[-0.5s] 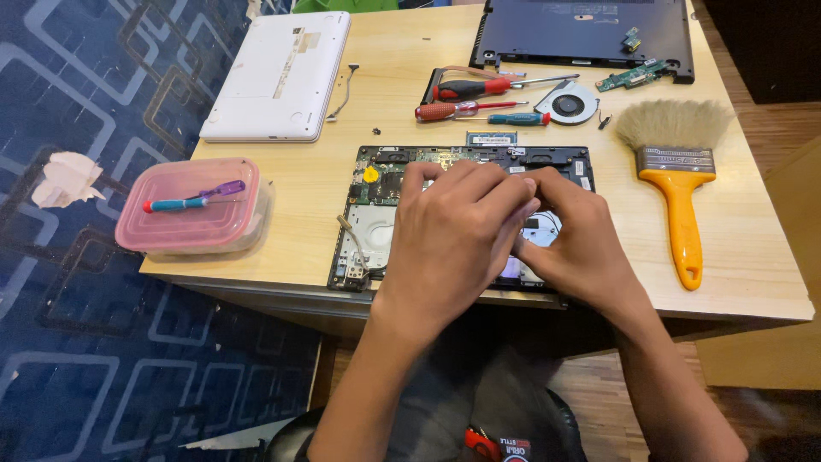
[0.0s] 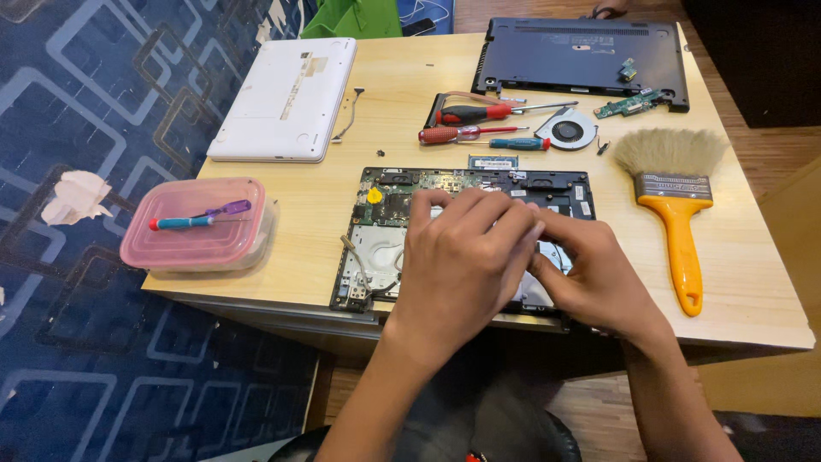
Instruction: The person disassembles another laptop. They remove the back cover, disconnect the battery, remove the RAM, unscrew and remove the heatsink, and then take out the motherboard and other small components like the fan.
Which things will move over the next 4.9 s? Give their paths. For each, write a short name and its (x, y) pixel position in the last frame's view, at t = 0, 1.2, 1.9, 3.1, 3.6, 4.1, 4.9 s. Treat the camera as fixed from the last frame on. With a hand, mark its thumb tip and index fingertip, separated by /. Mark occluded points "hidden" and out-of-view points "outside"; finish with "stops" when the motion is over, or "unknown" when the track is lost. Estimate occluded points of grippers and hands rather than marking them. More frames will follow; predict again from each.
teal precision screwdriver with red cap: hidden hidden (674, 176) (585, 200) (592, 194) stops
RAM module with white label: (493, 163) (493, 163) (493, 163) (493, 163) (493, 163) (498, 155) (448, 205)
left hand: (532, 223)/(524, 229) (517, 217)/(505, 227) (382, 193)/(390, 176) (382, 200)/(386, 182) (494, 163)/(481, 156) (480, 153)/(488, 149) (444, 194)/(446, 190)
right hand: (533, 252)/(514, 234) (532, 254)/(511, 224) (665, 178)/(706, 164) (580, 203)/(603, 195) (587, 201)/(607, 188) (587, 203)/(599, 192) (589, 209)/(597, 191)

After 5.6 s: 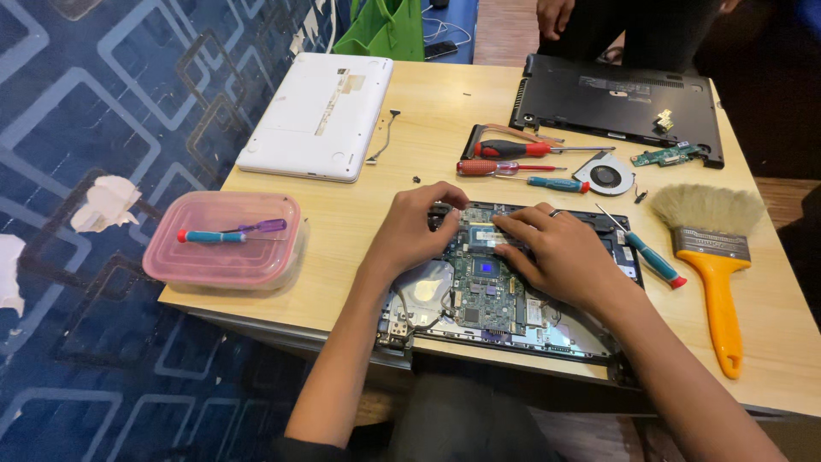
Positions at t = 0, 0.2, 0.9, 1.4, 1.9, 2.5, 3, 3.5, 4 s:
left hand: (457, 215)/(470, 204) (452, 236)/(452, 204) (460, 243)/(456, 209) (459, 242)/(456, 210) (460, 242)/(456, 210) (459, 241)/(456, 210) (460, 243)/(456, 211) (455, 244)/(455, 211) (471, 252)/(472, 228)

